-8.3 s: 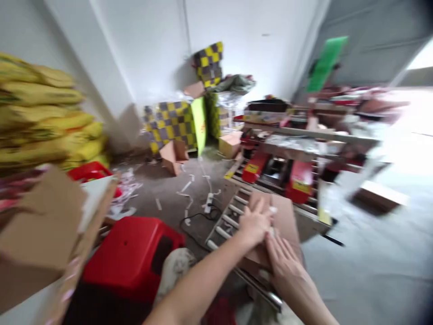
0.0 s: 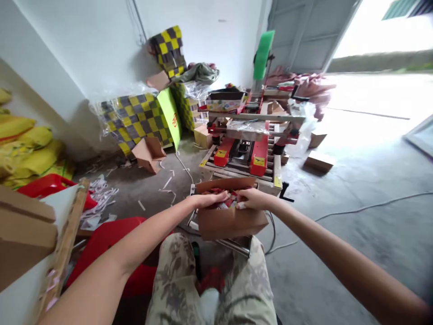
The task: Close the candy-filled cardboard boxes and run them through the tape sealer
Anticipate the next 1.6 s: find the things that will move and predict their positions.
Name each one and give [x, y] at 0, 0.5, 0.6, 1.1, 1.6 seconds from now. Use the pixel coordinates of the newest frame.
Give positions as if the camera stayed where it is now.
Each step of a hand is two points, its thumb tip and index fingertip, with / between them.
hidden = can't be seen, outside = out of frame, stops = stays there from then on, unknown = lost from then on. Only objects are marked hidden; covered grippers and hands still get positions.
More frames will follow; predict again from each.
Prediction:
left hand: [228, 196]/[226, 195] [239, 205]/[231, 188] [246, 208]/[238, 185] [233, 188]/[232, 180] [228, 189]/[229, 180]
right hand: [237, 205]/[238, 202] [241, 201]/[240, 189] [239, 201]/[238, 188] [236, 204]/[235, 190] [238, 201]/[237, 185]

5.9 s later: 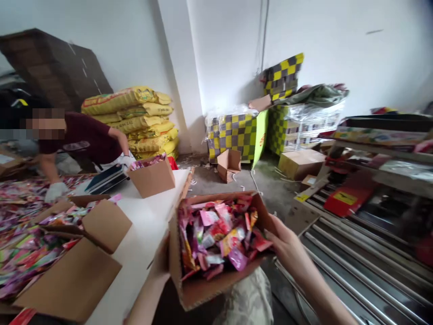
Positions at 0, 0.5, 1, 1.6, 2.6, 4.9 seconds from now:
candy-filled cardboard box: [220, 242] [295, 267] [401, 301] [384, 295] [396, 303] hidden
candy-filled cardboard box: [47, 275] hidden hidden hidden hidden outside

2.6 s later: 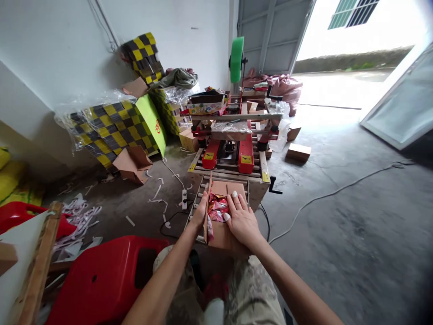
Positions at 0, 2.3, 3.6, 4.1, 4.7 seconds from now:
candy-filled cardboard box: hidden hidden [133, 286] [228, 222] [232, 234]

